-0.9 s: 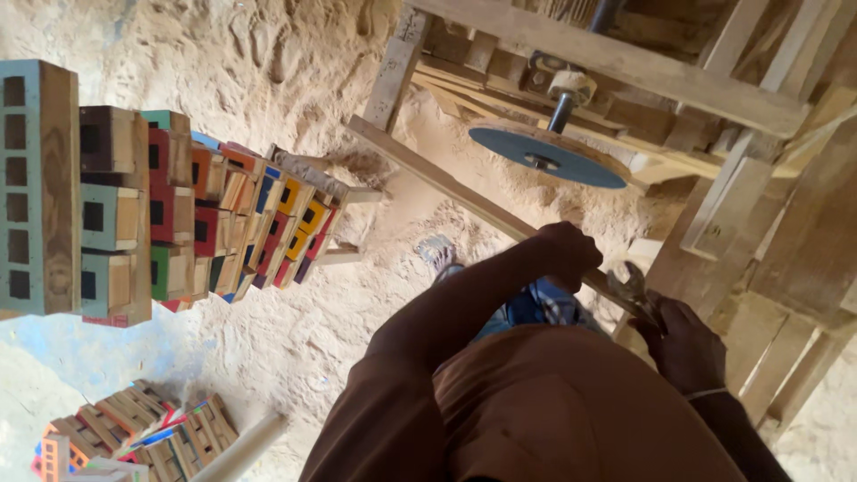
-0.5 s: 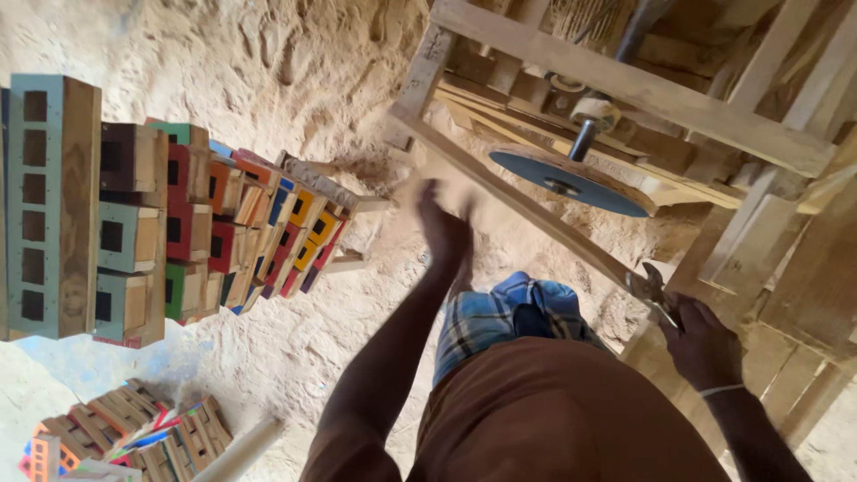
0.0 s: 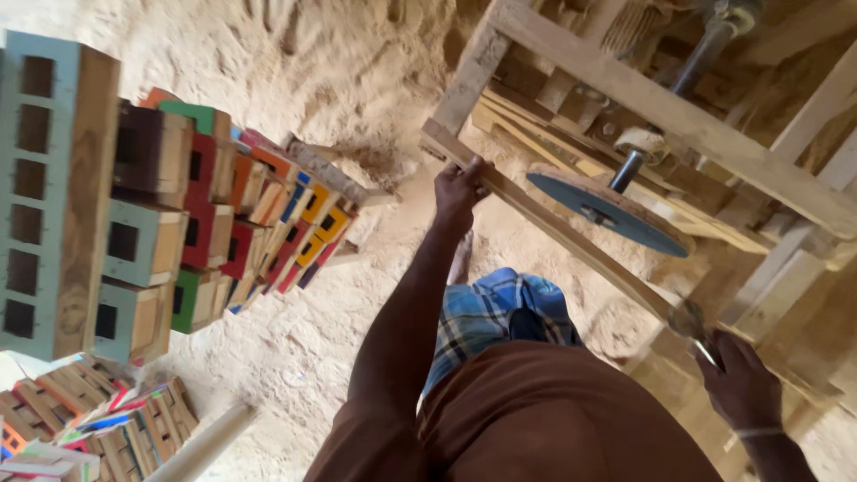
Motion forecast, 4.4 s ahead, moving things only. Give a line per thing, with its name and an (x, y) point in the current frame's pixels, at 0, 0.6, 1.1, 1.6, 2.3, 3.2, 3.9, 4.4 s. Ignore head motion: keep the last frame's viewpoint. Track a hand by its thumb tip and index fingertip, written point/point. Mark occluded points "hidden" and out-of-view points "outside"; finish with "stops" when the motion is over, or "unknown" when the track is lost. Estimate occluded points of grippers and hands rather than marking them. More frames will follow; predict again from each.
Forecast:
long narrow wooden strip: (562, 233) (564, 220) (548, 224) (574, 227) (568, 217) (562, 216) stops
metal open-end wrench: (702, 345) (702, 319) (656, 345) (627, 427) (661, 418) (756, 346) (730, 343) (763, 398)
left hand: (477, 157)/(483, 162) (483, 150)/(483, 162) (451, 156)/(443, 150) (637, 321)/(680, 294) (653, 282)/(674, 273) (648, 273)/(661, 267) (646, 280)/(658, 270) (641, 278)/(655, 268)
right hand: (696, 353)/(708, 338) (705, 329)/(713, 311) (662, 366)/(662, 346) (609, 443)/(611, 433) (653, 436)/(659, 418) (732, 371)/(759, 359) (707, 377)/(733, 365) (723, 387)/(728, 386)

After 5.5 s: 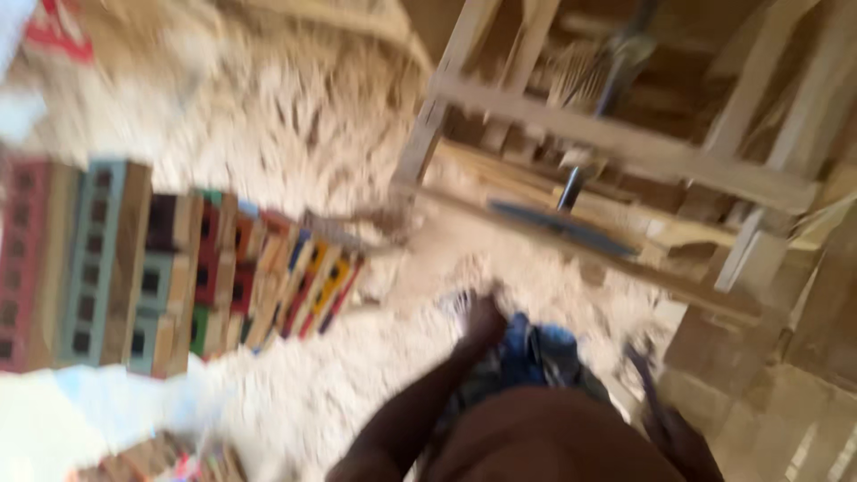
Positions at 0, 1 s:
left hand: (520, 298)/(505, 274) (469, 206)/(443, 212)
right hand: (643, 393)/(649, 389) (470, 234)/(477, 231)

